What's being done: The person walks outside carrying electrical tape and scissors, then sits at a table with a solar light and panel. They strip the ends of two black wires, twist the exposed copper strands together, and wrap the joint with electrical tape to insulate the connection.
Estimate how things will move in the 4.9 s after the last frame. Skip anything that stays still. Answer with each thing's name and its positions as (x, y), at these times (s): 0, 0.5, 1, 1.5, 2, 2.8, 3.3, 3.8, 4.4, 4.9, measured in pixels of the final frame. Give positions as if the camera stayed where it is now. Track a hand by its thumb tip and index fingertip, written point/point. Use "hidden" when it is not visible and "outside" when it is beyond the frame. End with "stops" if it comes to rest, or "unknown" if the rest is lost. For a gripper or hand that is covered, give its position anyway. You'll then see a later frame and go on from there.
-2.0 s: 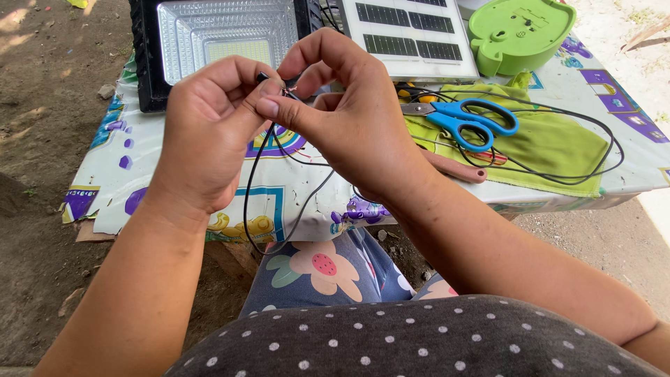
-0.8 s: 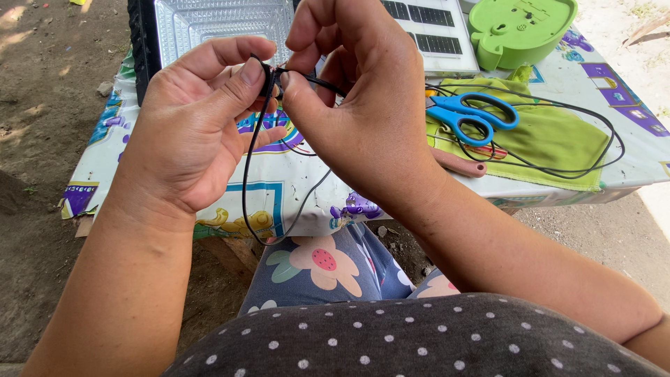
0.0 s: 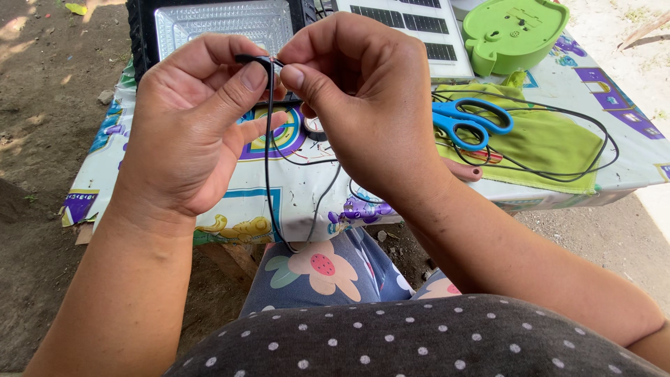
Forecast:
joined black wires: (267, 152) (295, 159) (318, 161) (328, 160) (333, 159) (354, 156) (354, 159) (352, 163) (339, 161) (312, 173)
piece of black electrical tape: (254, 61) (264, 73) (269, 95) (277, 99) (282, 88) (283, 96) (270, 82) (263, 65) (274, 83) (248, 116)
left hand: (255, 71)/(257, 57) (282, 85)/(275, 56) (275, 100)/(262, 94) (280, 104)/(284, 95) (286, 105)/(288, 87) (277, 101)/(286, 88) (248, 71)/(256, 65) (254, 80)/(263, 67) (277, 99)/(257, 53) (261, 132)/(231, 87)
right hand: (285, 67)/(286, 62) (291, 70)/(292, 74) (292, 101)/(290, 87) (305, 107)/(305, 106) (303, 99)/(304, 108) (306, 98)/(305, 118) (304, 101)/(309, 123) (310, 88)/(312, 104) (326, 74)/(335, 68) (297, 122)/(292, 118)

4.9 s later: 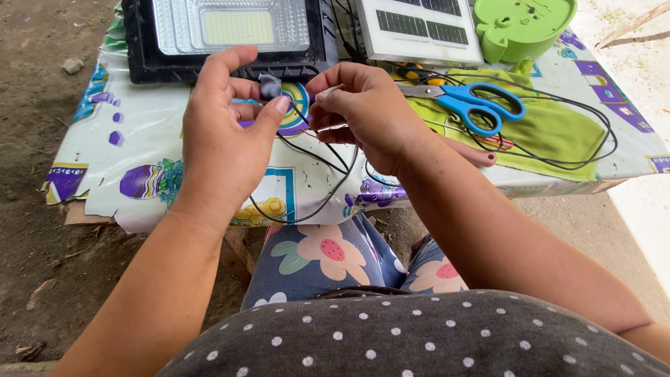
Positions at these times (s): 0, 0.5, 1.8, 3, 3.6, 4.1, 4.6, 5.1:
joined black wires: (333, 152) (300, 158) (323, 166) (325, 168) (319, 164) (326, 166) (326, 168) (321, 166)
piece of black electrical tape: (269, 86) (282, 109) (337, 126) (344, 114) (319, 91) (340, 107) (348, 102) (335, 94)
left hand: (283, 104)/(252, 52) (285, 119)/(249, 55) (333, 127)/(309, 50) (337, 115)/(324, 38) (319, 96)/(303, 44) (335, 107)/(318, 37) (340, 112)/(324, 49) (336, 109)/(318, 29)
right hand: (320, 96)/(312, 92) (296, 91)/(286, 105) (341, 135)/(339, 112) (361, 111)/(366, 101) (361, 99)/(380, 95) (344, 109)/(343, 101) (355, 103)/(368, 96) (398, 32)/(399, 26)

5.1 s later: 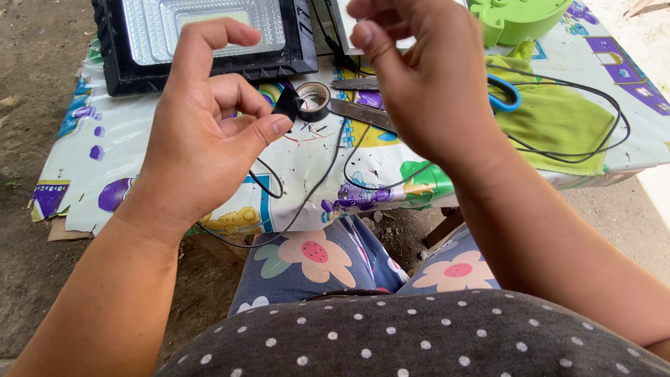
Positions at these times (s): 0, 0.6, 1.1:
joined black wires: (276, 181) (258, 160) (304, 163)
left hand: (290, 120)/(257, 39) (323, 130)/(319, 83) (351, 176)/(353, 145)
right hand: (345, 35)/(347, 29) outside (292, 85)/outside

